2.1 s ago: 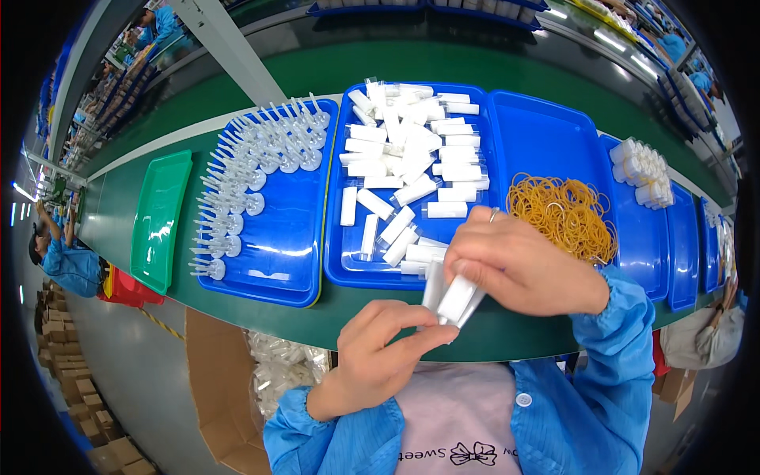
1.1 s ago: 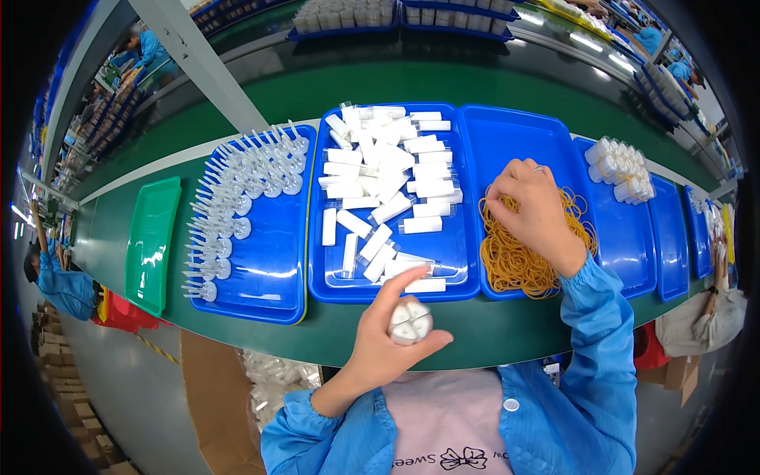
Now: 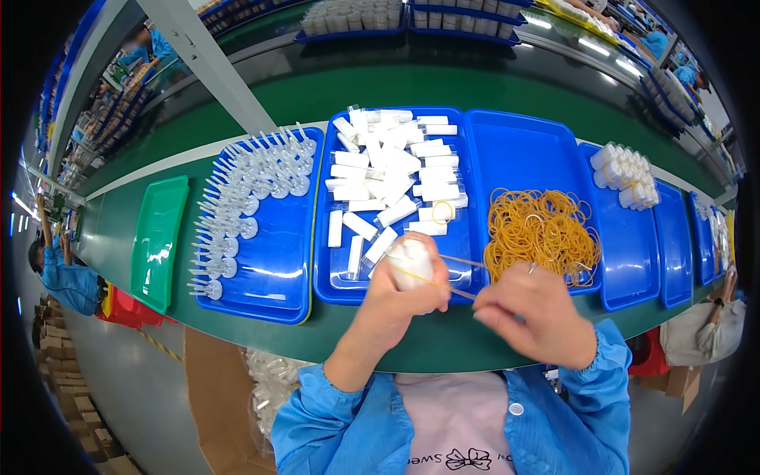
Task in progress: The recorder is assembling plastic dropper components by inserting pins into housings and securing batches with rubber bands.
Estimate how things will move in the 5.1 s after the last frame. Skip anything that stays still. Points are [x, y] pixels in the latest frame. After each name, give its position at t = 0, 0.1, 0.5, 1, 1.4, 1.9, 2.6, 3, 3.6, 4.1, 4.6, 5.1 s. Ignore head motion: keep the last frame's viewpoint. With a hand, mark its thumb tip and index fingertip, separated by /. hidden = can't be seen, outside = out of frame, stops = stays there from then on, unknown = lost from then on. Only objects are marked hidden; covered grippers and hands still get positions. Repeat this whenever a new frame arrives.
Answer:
pin base with white housings: [408, 264] [446, 271] [405, 278] [426, 304] [497, 299] [647, 221] [632, 191] hidden hidden hidden hidden hidden
yellow rubber band: [457, 285] [474, 274] [457, 282] [463, 314] [495, 300] hidden hidden hidden hidden hidden hidden hidden
clear four-pin base: hidden hidden hidden hidden hidden hidden hidden hidden hidden hidden [281, 166] [339, 288]
left hand: [449, 293]/[435, 257] [467, 283]/[451, 255] [432, 297]/[427, 262] [372, 278]/[440, 243] [458, 282]/[458, 231] [430, 210]/[410, 205] [469, 265]/[458, 260] [525, 243]/[515, 232] [338, 242]/[337, 209] [305, 187]/[305, 168] [290, 192]/[291, 180] [336, 290]/[331, 271]
right hand: [487, 312]/[486, 291] [463, 340]/[454, 319] [507, 329]/[517, 315] [499, 314]/[480, 252] [494, 320]/[506, 289] [646, 223]/[658, 210] [626, 180]/[632, 166] [516, 82]/[514, 69] [347, 130]/[347, 110] [400, 204]/[381, 187] [426, 218]/[425, 195] [574, 283]/[570, 257]

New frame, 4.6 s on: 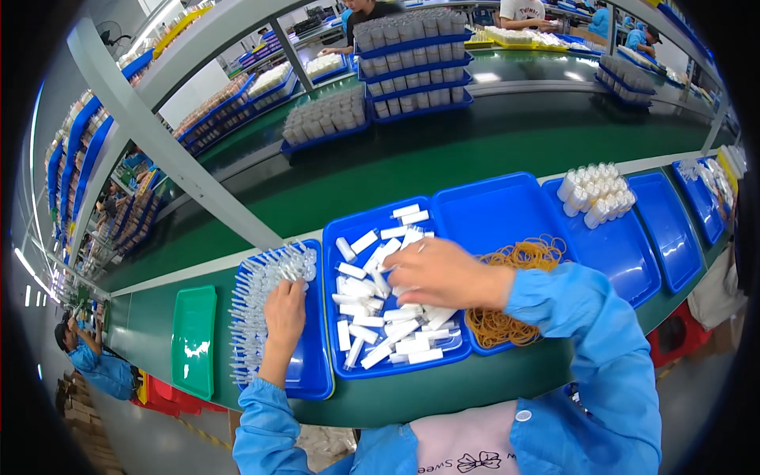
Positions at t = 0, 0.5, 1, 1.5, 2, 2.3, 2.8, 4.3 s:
clear four-pin base: [291, 274] [348, 365] [433, 379] [427, 379] [427, 388] [428, 387] [360, 360] [418, 380]
white plastic housing: hidden [509, 330] [481, 320] [471, 323] [471, 335] [453, 356] [370, 332] [440, 358]
white plastic housing: hidden hidden hidden hidden hidden [441, 311] [441, 311] [439, 361]
left hand: [303, 295]/[302, 285] [346, 367]/[340, 354] [432, 380]/[429, 372] [424, 382]/[427, 370] [427, 390]/[429, 379] [427, 389]/[429, 379] [358, 359]/[348, 348] [420, 377]/[418, 364]
right hand: [406, 301]/[401, 284] [532, 323]/[523, 303] [499, 302]/[489, 288] [484, 304]/[472, 292] [482, 316]/[471, 307] [469, 336]/[456, 332] [460, 325]/[460, 316] [446, 341]/[437, 331]

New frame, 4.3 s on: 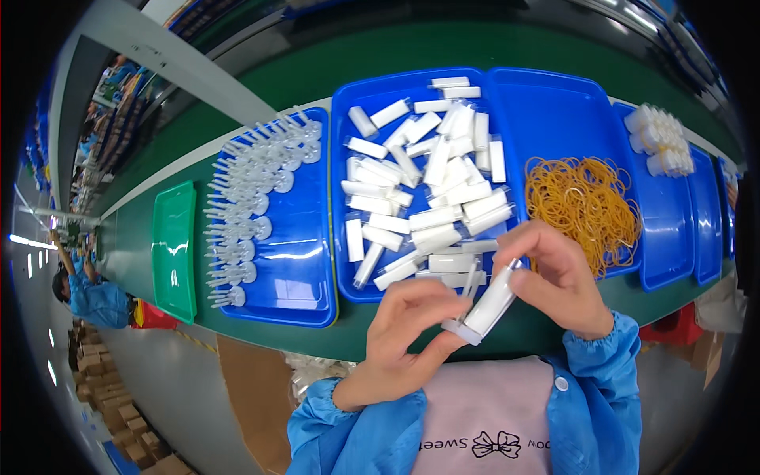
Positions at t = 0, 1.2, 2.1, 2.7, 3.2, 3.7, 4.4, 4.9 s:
clear four-pin base: [463, 330] [456, 333] [466, 344] [460, 356] [401, 292] [463, 347] [474, 356] [482, 373]
white plastic housing: [498, 303] [485, 300] [489, 324] hidden hidden hidden hidden hidden
white plastic housing: [490, 303] [468, 292] [464, 306] hidden hidden hidden hidden hidden
white plastic housing: [489, 218] [506, 223] [507, 279] [484, 328] [415, 256] [494, 318] [501, 336] [505, 354]
white plastic housing: hidden [490, 237] [490, 237] [490, 237] [485, 232] [527, 264] [526, 291] [525, 315]
left hand: [465, 325]/[468, 308] [446, 334]/[461, 321] [439, 361]/[472, 352] [448, 352]/[454, 334] [395, 297]/[389, 280] [442, 353]/[471, 344] [451, 374]/[480, 363] [472, 389]/[484, 381]
right hand: [511, 279]/[499, 261] [515, 226]/[505, 172] [520, 242]/[507, 239] [494, 294]/[486, 286] [492, 244]/[487, 218] [530, 271]/[512, 252] [526, 301]/[519, 288] [519, 339]/[510, 325]

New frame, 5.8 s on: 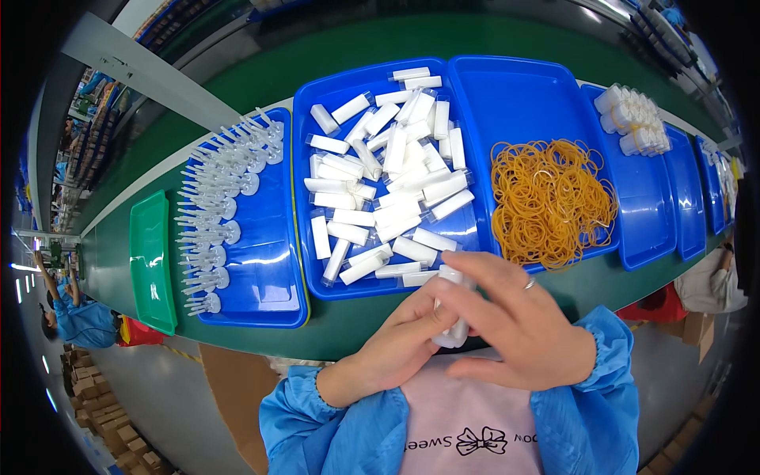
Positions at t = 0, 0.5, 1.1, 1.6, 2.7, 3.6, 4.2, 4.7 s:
clear four-pin base: [449, 337] [440, 339] [392, 289] [483, 302] [368, 313] [606, 190] [626, 138] [624, 140]
yellow rubber band: hidden hidden hidden [502, 275] [463, 276] [607, 191] hidden hidden
left hand: [452, 301]/[471, 283] [458, 308]/[470, 285] [438, 295]/[411, 226] [487, 298]/[489, 274] [414, 327]/[424, 261] [281, 327]/[334, 245] [227, 285]/[226, 280] [217, 285]/[204, 279]
right hand: [458, 369]/[440, 288] [445, 352]/[404, 317] [519, 192]/[523, 187] [554, 224]/[541, 227] [527, 253]/[495, 192] [619, 197]/[623, 180] [623, 137]/[633, 122] [628, 143]/[636, 127]

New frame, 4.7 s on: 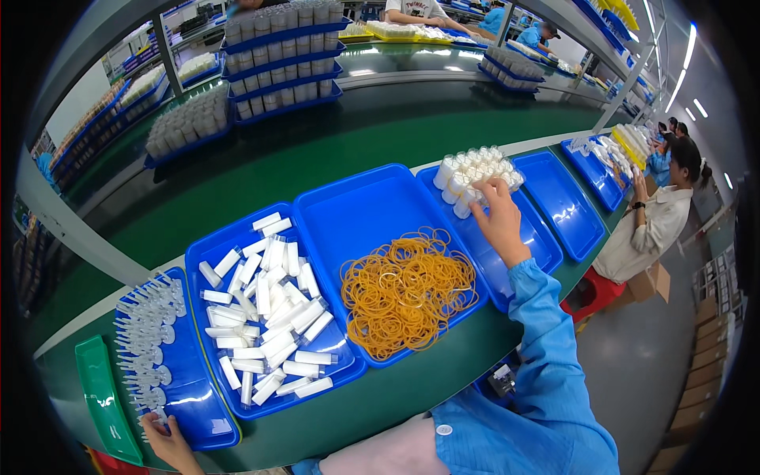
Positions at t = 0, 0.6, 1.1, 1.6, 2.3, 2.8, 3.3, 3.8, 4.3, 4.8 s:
clear four-pin base: [158, 425] [166, 429] [158, 444] [161, 441] [189, 428] [250, 417] [305, 418] [313, 423] [313, 413] [276, 411]
white plastic housing: hidden hidden hidden [309, 316] [309, 316] [303, 320] [337, 346] [343, 364] [321, 388] [288, 385]
left hand: [166, 421]/[153, 416] [164, 434]/[158, 433] [153, 450]/[142, 435] [158, 444]/[150, 429] [188, 433]/[173, 419] [251, 419]/[242, 411] [313, 420]/[309, 408] [318, 425]/[318, 413] [322, 417]/[310, 402] [284, 416]/[270, 403]
right hand: [474, 204]/[477, 185] [475, 204]/[476, 191] [486, 191]/[477, 174] [486, 198]/[471, 182] [336, 307]/[329, 302] [326, 311]/[308, 303] [342, 344]/[334, 343] [347, 361]/[339, 360] [329, 381]/[314, 373] [322, 333]/[312, 320]

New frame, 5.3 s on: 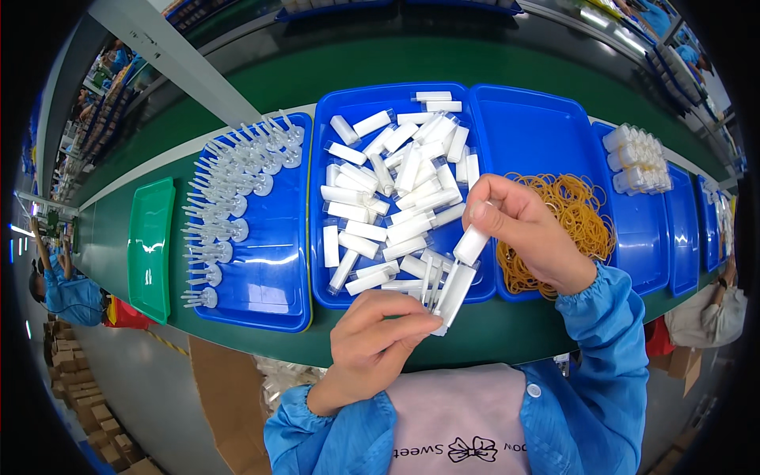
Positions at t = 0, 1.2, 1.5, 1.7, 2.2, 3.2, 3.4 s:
clear four-pin base: [435, 324] [389, 298] [407, 310] [412, 314] [420, 324] [408, 311] [401, 309]
white plastic housing: [455, 293] [406, 267] [429, 280] [436, 287] [445, 295] hidden hidden
white plastic housing: [473, 241] [390, 262] [415, 273] [420, 276] [426, 283] hidden hidden
white plastic housing: [449, 215] [446, 225] [443, 230] [444, 237] [451, 245] [421, 279] [415, 278]
left hand: [427, 327]/[432, 320] [387, 303]/[384, 285] [401, 312]/[403, 298] [407, 316]/[412, 302] [415, 328]/[423, 318] [403, 316]/[396, 302] [394, 310]/[393, 296]
right hand: [472, 207]/[468, 217] [463, 218]/[461, 214] [467, 234]/[457, 220] [463, 239]/[453, 224] [467, 256]/[452, 234] [448, 225]/[435, 206] [446, 209]/[436, 203]

